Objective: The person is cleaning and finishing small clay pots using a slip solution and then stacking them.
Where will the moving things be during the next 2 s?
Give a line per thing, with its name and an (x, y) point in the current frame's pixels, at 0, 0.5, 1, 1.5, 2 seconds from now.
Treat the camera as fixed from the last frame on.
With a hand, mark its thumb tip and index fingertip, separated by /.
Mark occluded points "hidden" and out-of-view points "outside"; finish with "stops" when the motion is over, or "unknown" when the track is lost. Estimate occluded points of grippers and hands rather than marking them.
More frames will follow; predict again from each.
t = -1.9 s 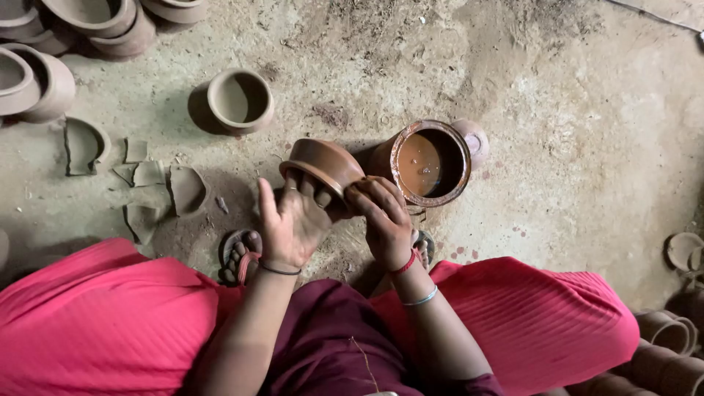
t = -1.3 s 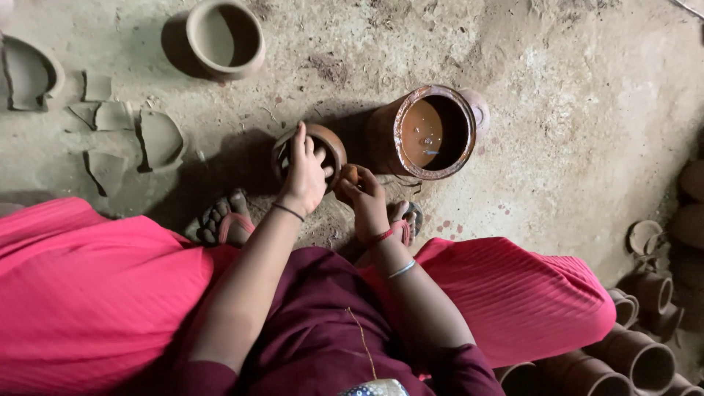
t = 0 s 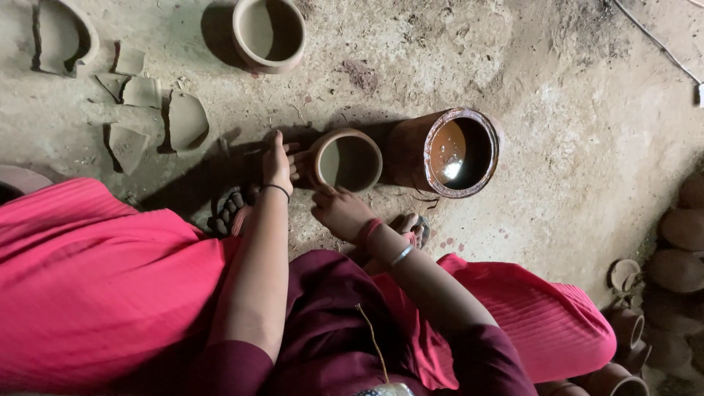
brown slip-soaked sponge: (349, 162) (320, 181) (315, 163) (359, 209) hidden
left hand: (274, 132)/(297, 144) (302, 153)/(309, 144) stops
right hand: (324, 215)/(319, 210) (334, 190)/(317, 178) (330, 168)/(313, 152) (362, 213)/(359, 193) (373, 177)/(374, 178)

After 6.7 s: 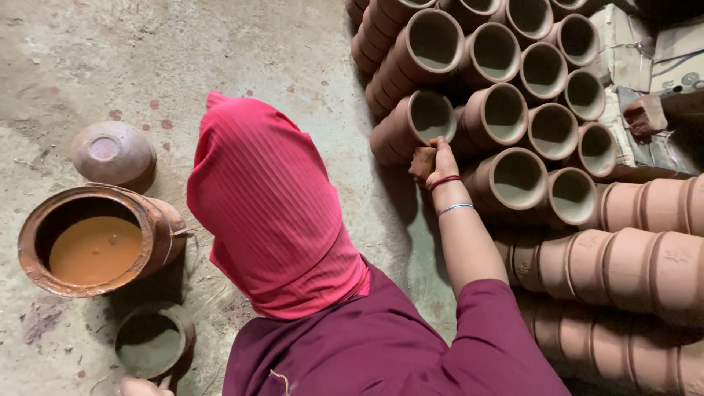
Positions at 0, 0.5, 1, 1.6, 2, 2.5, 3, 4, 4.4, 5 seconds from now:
small clay pot: (427, 118) (417, 113) (379, 192) hidden hidden hidden hidden hidden hidden hidden
brown slip-soaked sponge: (422, 163) (416, 160) (119, 230) (129, 281) (108, 285) (104, 296) (79, 301) outside outside outside
right hand: (434, 134)/(425, 146) (427, 130)/(418, 139) (141, 268)/(105, 206) (131, 276)/(100, 269) (113, 294)/(98, 290) (114, 294)/(96, 302) (81, 303)/(59, 302) outside outside outside

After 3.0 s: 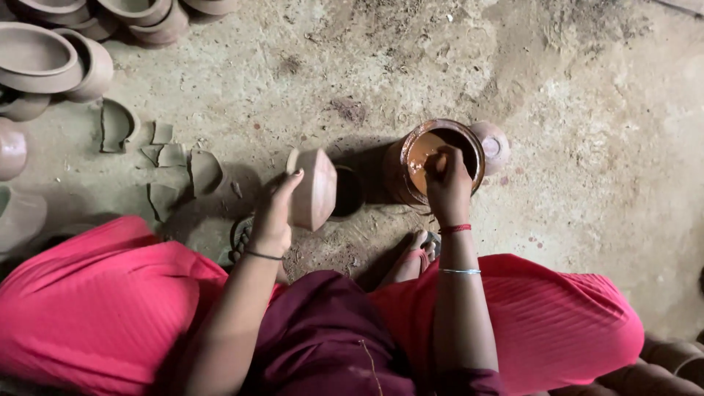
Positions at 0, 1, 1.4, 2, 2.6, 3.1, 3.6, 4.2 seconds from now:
small clay pot: (311, 189) (317, 170) (322, 183) (328, 194) (320, 200) (339, 198) (337, 203) (333, 202)
brown slip-soaked sponge: (437, 164) (347, 178) (364, 180) (351, 181) (341, 200) (381, 188) (378, 192) (375, 189)
left hand: (293, 180)/(301, 180) (271, 164)/(295, 154) (274, 170)/(298, 159) (293, 176)/(319, 177) (299, 183)/(299, 201) (292, 206)/(296, 200) (293, 190)/(290, 211) (297, 186)/(295, 196)
right hand: (434, 164)/(439, 152) (355, 196)/(342, 175) (377, 194)/(369, 166) (365, 205)/(351, 175) (352, 217)/(338, 196) (379, 195)/(372, 169) (372, 195)/(369, 172) (370, 194)/(367, 171)

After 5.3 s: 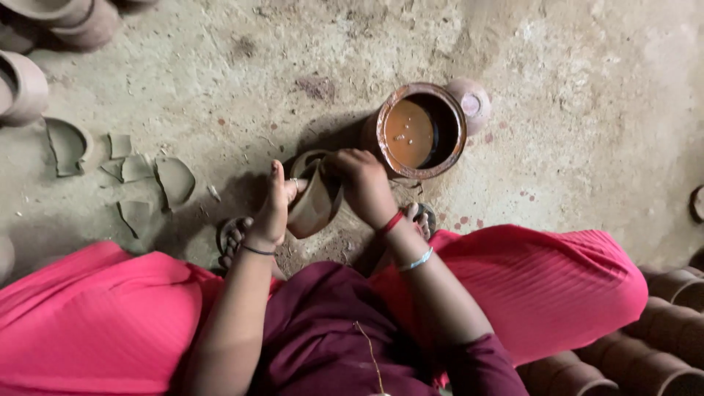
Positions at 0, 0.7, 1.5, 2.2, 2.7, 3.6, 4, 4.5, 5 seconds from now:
small clay pot: (315, 196) (289, 173) (303, 163) (309, 173) (307, 166) (284, 163) (269, 178) (296, 179) (272, 172)
brown slip-soaked sponge: (331, 167) (334, 205) (345, 181) (347, 186) (348, 189) (337, 190) (332, 187) (352, 198) (341, 163)
left hand: (269, 167)/(300, 201) (253, 198)/(310, 155) (296, 200)/(321, 152) (340, 214)/(340, 165) (287, 183)/(327, 149) (239, 180)/(305, 149) (240, 165)/(285, 151) (284, 151)/(306, 158) (271, 145)/(276, 139)
right hand: (340, 177)/(326, 161) (347, 203)/(333, 198) (353, 186)/(342, 174) (349, 186)/(338, 167) (357, 190)/(344, 175) (350, 198)/(332, 188) (334, 198)/(331, 175) (346, 198)/(351, 192) (335, 173)/(350, 150)

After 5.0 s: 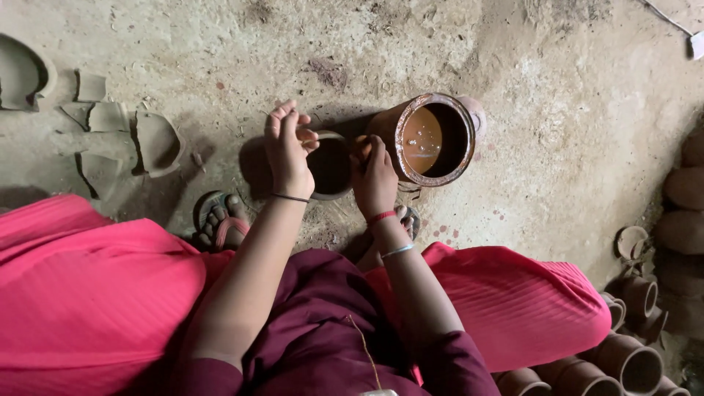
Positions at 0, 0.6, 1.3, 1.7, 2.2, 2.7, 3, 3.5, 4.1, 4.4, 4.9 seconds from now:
small clay pot: (327, 164) (327, 164) (327, 164) (327, 164) (327, 164) (327, 164) (327, 164) (369, 154) (398, 143) (447, 145) (415, 115)
brown slip-soaked sponge: (361, 147) (307, 179) (361, 172) (353, 172) (341, 172) (315, 169) (390, 191) (382, 201) (386, 190) (430, 178) (455, 139)
left hand: (296, 114)/(300, 107) (215, 114)/(210, 85) (226, 113)/(227, 89) (229, 115)/(231, 94) (238, 111)/(243, 91) (236, 114)/(244, 94) (238, 111)/(247, 95) (266, 111)/(281, 115) (320, 99)/(313, 88) (370, 136)/(359, 114) (341, 116)/(343, 110)
right hand: (352, 157)/(373, 136) (308, 192)/(302, 172) (370, 182)/(356, 176) (341, 149)/(332, 129) (334, 182)/(344, 159) (324, 174)/(324, 161) (390, 197)/(388, 178) (379, 172)/(378, 182) (394, 167)/(384, 171) (429, 163)/(419, 149) (438, 156)/(475, 107)

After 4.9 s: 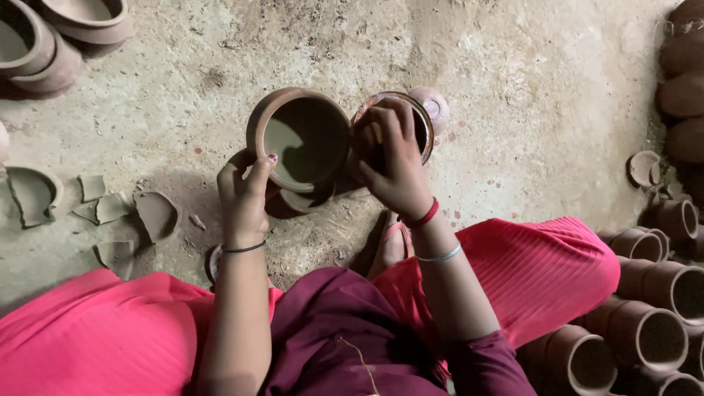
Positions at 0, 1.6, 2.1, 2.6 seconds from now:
small clay pot: (300, 139) (584, 335) (582, 339) outside
brown slip-soaked sponge: (368, 143) (535, 336) (538, 344) (608, 276)
right hand: (363, 163)/(371, 111) (565, 337)/(549, 325) (568, 345)/(553, 337) (605, 288)/(613, 250)

